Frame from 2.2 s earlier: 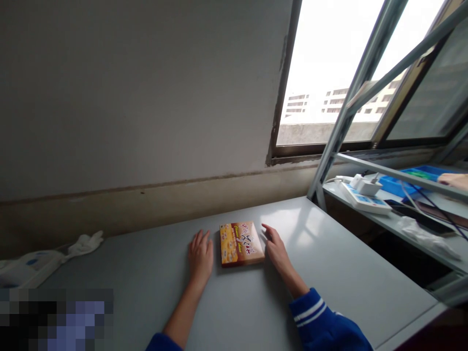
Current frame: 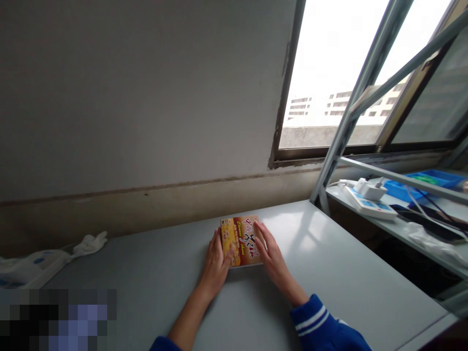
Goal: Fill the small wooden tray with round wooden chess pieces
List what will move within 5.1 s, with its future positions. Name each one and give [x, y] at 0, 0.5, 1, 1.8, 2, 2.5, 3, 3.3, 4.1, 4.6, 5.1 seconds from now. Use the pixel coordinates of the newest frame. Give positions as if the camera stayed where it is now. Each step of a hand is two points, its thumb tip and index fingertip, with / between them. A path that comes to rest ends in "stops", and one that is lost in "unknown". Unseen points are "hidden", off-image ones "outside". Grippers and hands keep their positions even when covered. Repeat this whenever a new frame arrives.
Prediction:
yellow and red cardboard box lid: [241, 241] [240, 239] [240, 238] [230, 237] [225, 237] [179, 232] [163, 246] stops
round wooden chess piece: hidden hidden hidden hidden hidden hidden [256, 254] [257, 254] [282, 239] stops
left hand: [230, 247]/[220, 229] [230, 246]/[220, 227] [233, 248]/[218, 224] [220, 247]/[206, 225] [213, 246]/[199, 226] [196, 240]/[176, 226] [203, 239]/[207, 226] [221, 245]/[224, 240] stops
right hand: [255, 238]/[254, 222] [256, 239]/[254, 221] [255, 240]/[255, 221] [254, 242]/[254, 222] [255, 239]/[252, 226] [252, 246]/[249, 247] [252, 250]/[253, 250] [256, 257]/[257, 253] [281, 237]/[278, 232] [250, 257]/[247, 252] [249, 256]/[244, 251]

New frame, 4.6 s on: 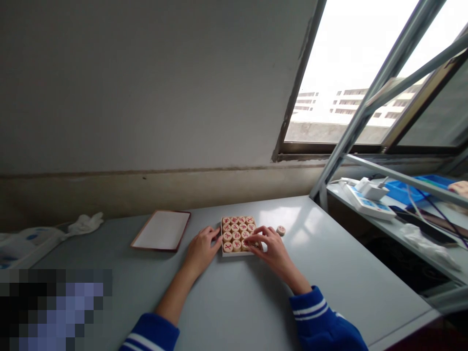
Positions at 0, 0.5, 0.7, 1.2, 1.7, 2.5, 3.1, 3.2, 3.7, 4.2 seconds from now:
round wooden chess piece: [246, 244] [244, 243] [245, 242] [255, 236] [265, 236] [286, 235] stops
round wooden chess piece: [237, 246] [237, 246] [237, 246] [237, 246] [237, 246] [237, 245] [259, 242] [262, 241] [281, 238] [281, 238]
right hand: [248, 247]/[245, 242] [247, 246]/[242, 241] [247, 246]/[244, 241] [255, 238]/[256, 235] [261, 238]/[254, 229] [238, 248]/[237, 242] [275, 235]/[273, 222] [260, 237]/[256, 224] [229, 248]/[225, 241] [229, 249]/[231, 244]

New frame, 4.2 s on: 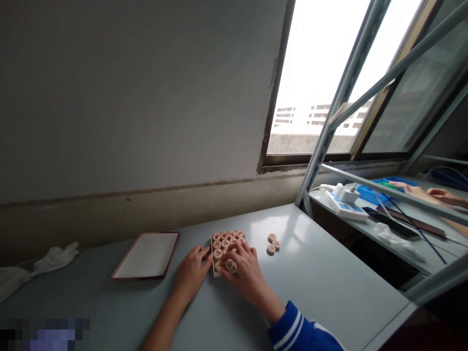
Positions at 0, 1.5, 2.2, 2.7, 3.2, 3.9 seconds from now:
round wooden chess piece: [271, 250] hidden [286, 251] [296, 246] [305, 241] [305, 241]
round wooden chess piece: [219, 266] [309, 248] stops
round wooden chess piece: [245, 250] [245, 250] [245, 250] [245, 250] [246, 248] [257, 238]
right hand: [221, 268]/[222, 262] [280, 263]/[284, 240] [279, 253]/[282, 234] [285, 238]/[276, 231] [246, 251]/[243, 247] [257, 239]/[258, 237]

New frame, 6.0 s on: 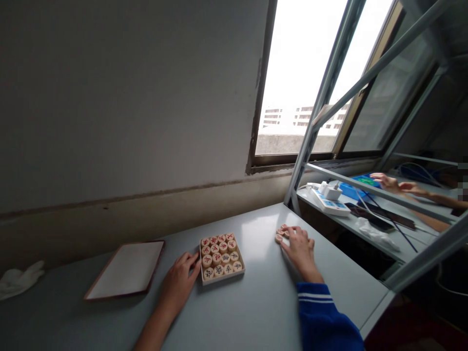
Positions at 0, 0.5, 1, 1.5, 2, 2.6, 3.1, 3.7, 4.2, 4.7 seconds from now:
round wooden chess piece: [217, 257] [215, 259] [217, 256] [286, 241] hidden hidden hidden hidden hidden hidden
round wooden chess piece: [207, 259] [207, 259] [207, 259] [207, 259] [207, 259] [209, 255] [261, 246] [290, 244] stops
right hand: [281, 237]/[281, 232] [220, 265]/[214, 258] [217, 262]/[218, 254] [284, 242]/[283, 234] [276, 237]/[268, 226] [208, 267]/[203, 259] [261, 247]/[255, 242] [290, 246]/[286, 244] [229, 246]/[225, 238] [231, 247]/[232, 243]

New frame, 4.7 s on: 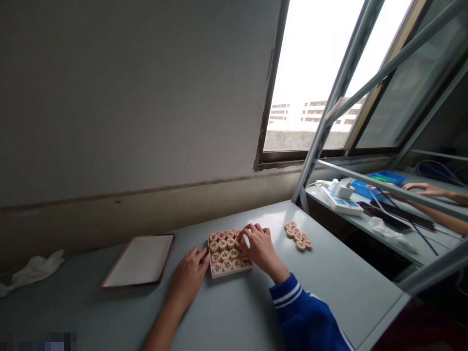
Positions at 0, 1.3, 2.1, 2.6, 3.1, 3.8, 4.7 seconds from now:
round wooden chess piece: [241, 240] [283, 228] [283, 228] [283, 228] hidden hidden hidden
round wooden chess piece: [230, 242] [232, 242] [264, 238] [285, 235] hidden hidden hidden
round wooden chess piece: [222, 243] [222, 243] [222, 243] [222, 241] [284, 245] [293, 245] hidden
round wooden chess piece: [214, 245] [214, 245] [214, 245] [214, 245] [214, 245] [217, 243] [288, 240]
right hand: [239, 243]/[240, 239] [232, 245]/[231, 238] [270, 237]/[265, 231] [225, 249]/[222, 242] [282, 243]/[281, 241] [219, 253]/[214, 243] [287, 241]/[286, 238]

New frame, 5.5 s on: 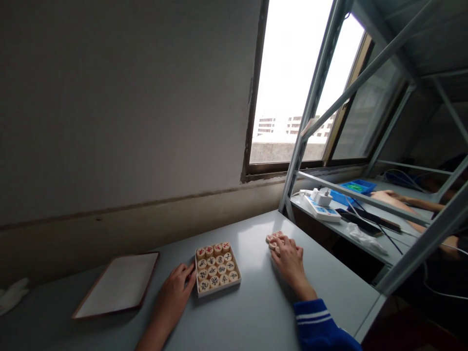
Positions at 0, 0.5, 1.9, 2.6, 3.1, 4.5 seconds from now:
round wooden chess piece: [217, 249] [217, 249] [216, 249] [258, 246] [267, 245] [267, 245]
round wooden chess piece: [209, 251] [209, 251] [209, 251] [209, 251] [209, 249] [273, 255]
right hand: [273, 247]/[269, 241] [260, 245]/[251, 239] [219, 254]/[211, 248] [260, 242]/[254, 240] [214, 253]/[208, 245] [270, 254]/[267, 256]

